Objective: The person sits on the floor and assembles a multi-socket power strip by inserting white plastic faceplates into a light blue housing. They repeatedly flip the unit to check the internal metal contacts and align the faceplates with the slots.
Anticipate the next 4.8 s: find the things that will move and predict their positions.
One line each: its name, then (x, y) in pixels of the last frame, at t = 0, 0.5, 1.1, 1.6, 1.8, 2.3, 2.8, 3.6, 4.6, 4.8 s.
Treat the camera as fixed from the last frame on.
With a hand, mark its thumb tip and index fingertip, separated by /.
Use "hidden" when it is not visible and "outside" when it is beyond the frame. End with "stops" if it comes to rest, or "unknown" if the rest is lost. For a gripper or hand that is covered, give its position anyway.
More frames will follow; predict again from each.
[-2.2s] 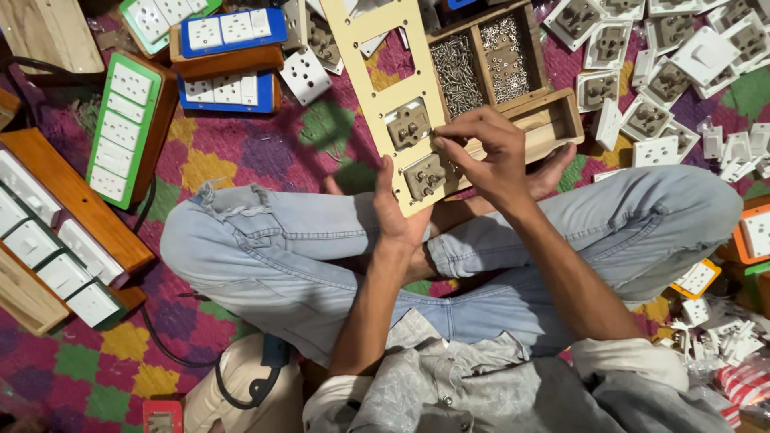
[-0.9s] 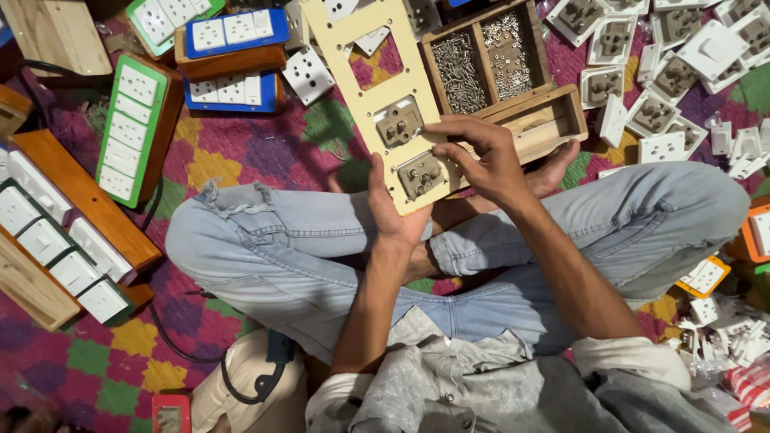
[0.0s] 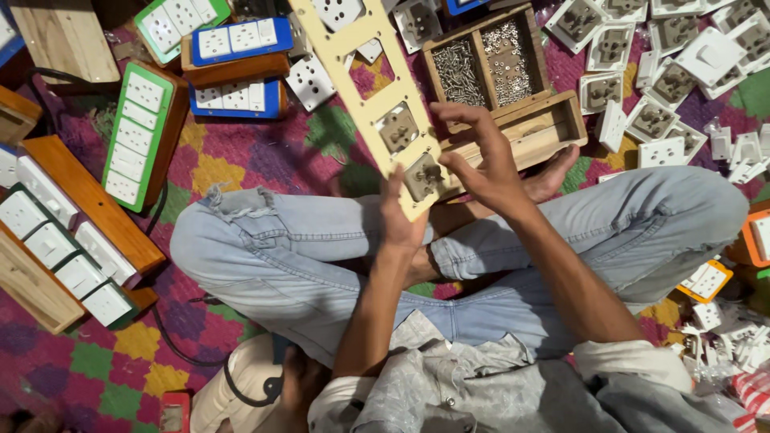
light blue switchboard plate with cream back, switch and socket: (383, 99) (378, 138) (416, 149) (424, 152) (419, 151) (419, 148) (418, 149) (427, 185) (415, 160) (422, 163)
small metal screw: hidden hidden hidden (467, 95) (482, 117) (454, 163) hidden hidden hidden hidden
left hand: (398, 169)/(403, 139) (404, 162)/(394, 143) (442, 182)/(437, 167) (449, 188)/(437, 168) (448, 185)/(435, 163) (452, 182)/(437, 152) (448, 181)/(431, 155) (456, 234)/(443, 155) (409, 180)/(431, 160) (415, 179)/(437, 159)
right hand: (440, 158)/(447, 121) (448, 163)/(439, 148) (467, 102)/(468, 96) (467, 95)/(472, 88) (481, 126)/(483, 118) (461, 167)/(464, 152) (455, 158)/(453, 139) (507, 200)/(477, 169) (505, 83)/(508, 76) (503, 82)/(507, 77)

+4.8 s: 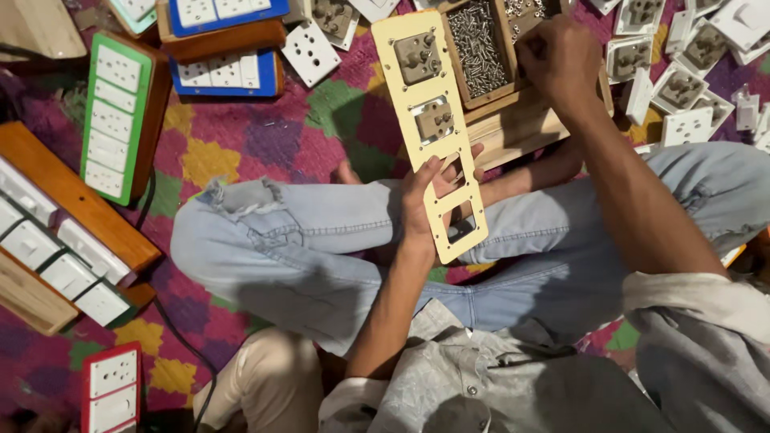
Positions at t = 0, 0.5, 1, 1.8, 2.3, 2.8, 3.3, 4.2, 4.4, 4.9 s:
light blue switchboard plate with cream back, switch and socket: (436, 142) (437, 136) (431, 140) (428, 140) (420, 140) (450, 125) (441, 179) (443, 179) (441, 178) (435, 173)
small metal screw: hidden hidden hidden hidden hidden hidden hidden (483, 66) (490, 101) (459, 173)
left hand: (430, 161)/(451, 137) (419, 155)/(454, 131) (415, 160)/(444, 135) (407, 164)/(441, 141) (397, 160)/(435, 131) (469, 179)/(414, 132) (428, 157)/(417, 139) (442, 160)/(436, 147) (438, 158)/(432, 146) (433, 159)/(424, 146)
right hand: (520, 47)/(524, 42) (512, 74)/(517, 71) (462, 136)/(464, 122) (451, 150)/(459, 127) (446, 150)/(459, 131) (476, 140)/(476, 90) (488, 74)/(484, 55) (487, 65)/(496, 70) (495, 106)/(494, 99) (472, 180)/(467, 168)

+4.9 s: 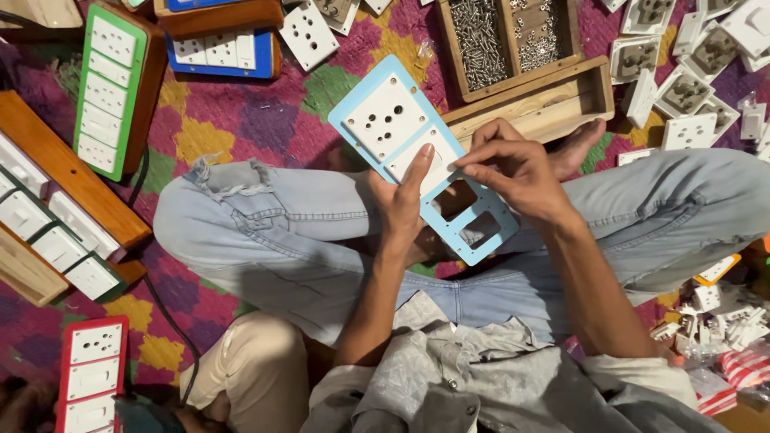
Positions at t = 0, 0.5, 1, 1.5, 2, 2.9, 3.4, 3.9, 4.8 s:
light blue switchboard plate with cream back, switch and socket: (428, 166) (430, 169) (441, 166) (528, 237) (386, 107) (419, 109) (415, 108) (429, 116) (425, 114)
left hand: (427, 151)/(419, 138) (424, 150)/(419, 140) (439, 184)/(356, 153) (458, 266)/(501, 202) (380, 156)/(421, 128) (404, 158)/(451, 132) (400, 154)/(447, 129) (408, 153)/(457, 144) (396, 151)/(447, 140)
right hand: (465, 174)/(461, 162) (454, 162)/(467, 141) (497, 170)/(489, 151) (584, 208)/(553, 186) (528, 53)/(523, 28) (520, 53)/(525, 42) (529, 32)/(537, 22) (474, 132)/(479, 112) (461, 146)/(459, 128)

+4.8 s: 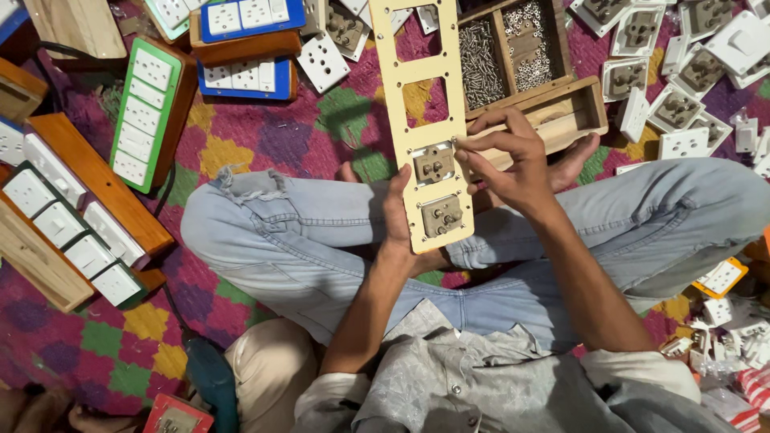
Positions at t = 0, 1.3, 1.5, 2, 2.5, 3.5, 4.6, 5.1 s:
light blue switchboard plate with cream back, switch and socket: (428, 130) (436, 172) (425, 120) (408, 136) (400, 137) (391, 136) (398, 133) (403, 125)
left hand: (401, 164)/(449, 154) (399, 179)/(413, 130) (430, 175)/(395, 129) (416, 155)/(418, 145) (429, 165)/(417, 150) (429, 164)/(412, 153) (433, 165)/(414, 154) (442, 174)/(356, 131)
right hand: (462, 159)/(460, 142) (469, 148)/(460, 124) (458, 158)/(457, 123) (485, 78)/(482, 62) (493, 83)/(484, 76) (458, 168)/(456, 158) (448, 164)/(453, 151) (493, 143)/(481, 159)

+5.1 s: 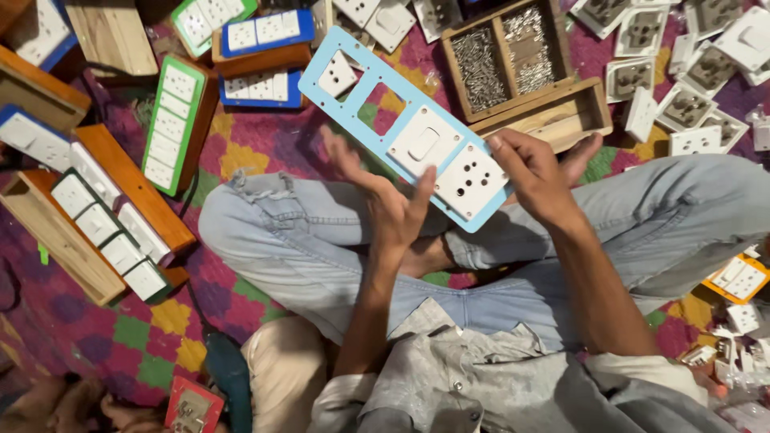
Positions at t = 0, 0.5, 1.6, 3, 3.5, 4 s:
light blue switchboard plate with cream back, switch and socket: (405, 129) (475, 223) (441, 186) (442, 185) (437, 185) (434, 186)
left hand: (440, 174)/(358, 133) (476, 257)/(515, 194) (427, 185)/(456, 151) (423, 187)/(447, 161) (412, 184)/(439, 159) (409, 186)/(431, 158)
right hand: (493, 144)/(483, 160) (562, 169)/(543, 191) (530, 75)/(536, 69) (458, 153)/(455, 139) (458, 160)/(452, 144) (461, 164)/(460, 152)

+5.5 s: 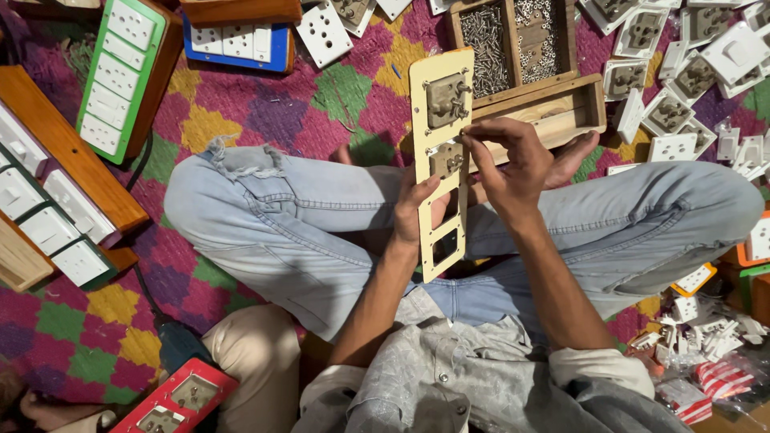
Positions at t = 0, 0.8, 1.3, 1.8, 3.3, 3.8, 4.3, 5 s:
light blue switchboard plate with cream back, switch and socket: (444, 172) (442, 171) (440, 172) (439, 173) (429, 172) (430, 170) (472, 153) (471, 165)
left hand: (431, 179)/(448, 146) (429, 178)/(446, 147) (421, 178)/(452, 147) (416, 176)/(451, 152) (403, 174)/(430, 145) (401, 171)/(430, 143) (425, 193)/(416, 125) (459, 167)/(442, 134)
right hand: (470, 140)/(487, 122) (479, 136)/(482, 123) (467, 144)/(468, 127) (465, 144)/(466, 127) (457, 154)/(460, 129) (458, 150)/(461, 131) (492, 129)/(476, 115) (489, 149)/(474, 130)

